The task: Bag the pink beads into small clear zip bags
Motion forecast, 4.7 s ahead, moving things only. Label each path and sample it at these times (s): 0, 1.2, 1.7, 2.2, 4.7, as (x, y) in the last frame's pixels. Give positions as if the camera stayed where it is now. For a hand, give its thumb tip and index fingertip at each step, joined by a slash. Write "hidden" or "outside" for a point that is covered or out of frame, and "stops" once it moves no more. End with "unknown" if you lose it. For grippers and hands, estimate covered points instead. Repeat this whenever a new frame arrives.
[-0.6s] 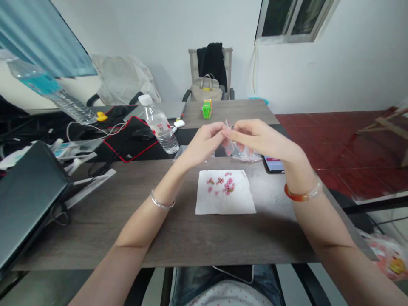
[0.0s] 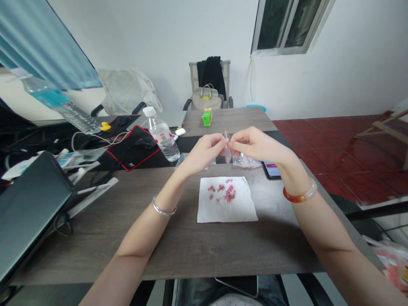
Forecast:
small clear zip bag: (227, 148) (210, 153) (226, 148) (235, 148) (218, 157)
left hand: (228, 140)/(225, 153) (208, 143)/(215, 141) (222, 156)/(233, 151) (230, 152)/(229, 133) (234, 193)/(229, 196)
right hand: (231, 147)/(236, 157) (221, 132)/(213, 155) (218, 138)/(222, 143) (230, 137)/(237, 141) (219, 155)/(222, 146)

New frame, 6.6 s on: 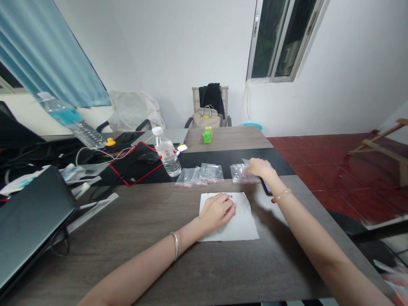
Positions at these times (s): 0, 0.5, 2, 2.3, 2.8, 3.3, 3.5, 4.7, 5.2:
small clear zip bag: (247, 165) (253, 161) (220, 177) (221, 177) (222, 180) (220, 184) (219, 184) (223, 169) (221, 169)
left hand: (234, 205)/(230, 211) (227, 169)/(224, 176) (222, 179)/(223, 187) (223, 179)/(224, 189) (229, 181)/(224, 188) (226, 177)/(220, 184) (223, 178)/(220, 182) (223, 166)/(221, 175) (216, 169)/(214, 170)
right hand: (246, 174)/(249, 170) (253, 163)/(251, 158) (216, 173)/(223, 181) (219, 175)/(224, 182) (223, 177)/(224, 184) (224, 176)/(225, 181) (224, 177)/(227, 183) (223, 171)/(223, 179) (228, 166)/(230, 177)

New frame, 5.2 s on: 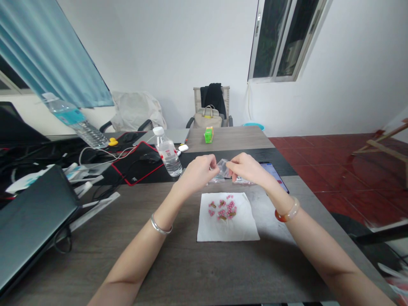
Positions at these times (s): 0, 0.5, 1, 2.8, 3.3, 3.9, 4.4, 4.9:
small clear zip bag: (222, 169) (218, 165) (228, 163) (228, 160) (232, 162) (220, 167) (220, 171) (221, 171)
left hand: (216, 169)/(215, 170) (213, 160)/(216, 161) (221, 168)/(224, 155) unknown
right hand: (228, 166)/(231, 177) (216, 155)/(212, 166) (223, 156)/(224, 154) (230, 150)/(222, 149) (231, 151)/(223, 156) (222, 169)/(221, 157) (224, 169)/(219, 159) (219, 176)/(219, 167)

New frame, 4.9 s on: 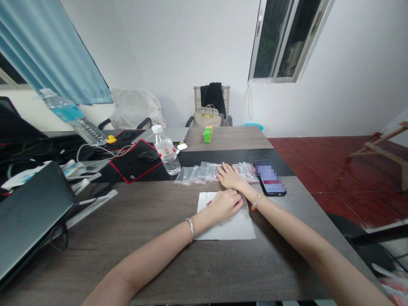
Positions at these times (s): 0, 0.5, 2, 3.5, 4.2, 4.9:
small clear zip bag: hidden (236, 174) (226, 168) (223, 176) (224, 174) (218, 177)
left hand: (242, 201)/(238, 205) (246, 200)/(237, 209) (229, 173)/(222, 174) (233, 181)/(217, 188) (227, 171)/(224, 179) (220, 163)/(217, 174)
right hand: (217, 175)/(218, 166) (231, 169)/(231, 168) (230, 160)/(230, 163) (215, 167)/(218, 180) (215, 164)/(221, 172) (217, 160)/(223, 170)

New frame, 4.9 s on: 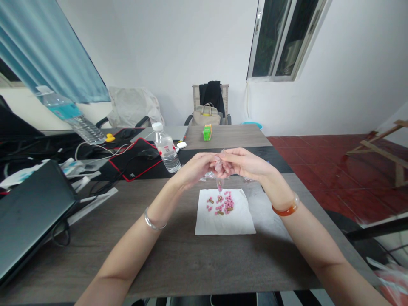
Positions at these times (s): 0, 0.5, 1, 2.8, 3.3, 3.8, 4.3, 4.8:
small clear zip bag: (219, 173) (219, 173) (213, 164) (226, 163) (229, 160) (226, 164) (228, 165) (226, 169)
left hand: (221, 160)/(217, 170) (217, 169)/(217, 164) (210, 158)/(213, 158) (233, 181)/(228, 190) (244, 200)/(238, 205) (244, 201)/(239, 206) (244, 198)/(239, 205) (223, 179)/(227, 179)
right hand: (218, 156)/(224, 166) (217, 166)/(220, 174) (212, 147)/(206, 162) (222, 158)/(219, 152) (224, 158)/(225, 155) (222, 163)/(223, 160) (225, 165)/(231, 150) (226, 170)/(225, 167)

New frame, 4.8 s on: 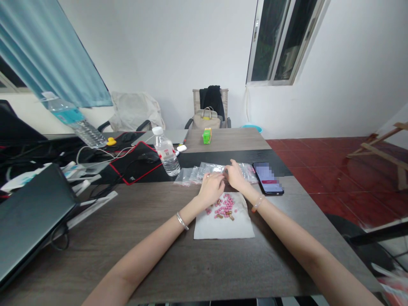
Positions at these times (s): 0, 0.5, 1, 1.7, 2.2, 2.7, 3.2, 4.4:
small clear zip bag: hidden hidden (242, 167) (240, 168) (250, 161) (228, 167) (227, 170) (218, 174)
left hand: (222, 182)/(226, 182) (220, 186)/(226, 187) (222, 177)/(227, 174) (217, 167)/(221, 168) (216, 165)/(220, 166) (229, 174)/(223, 171) (221, 171)/(223, 176) (219, 166)/(213, 168)
right hand: (225, 173)/(224, 171) (229, 169)/(227, 167) (240, 172)/(243, 165) (240, 176)/(243, 170) (258, 162)/(259, 160) (233, 157)/(236, 164) (220, 156)/(227, 169) unknown

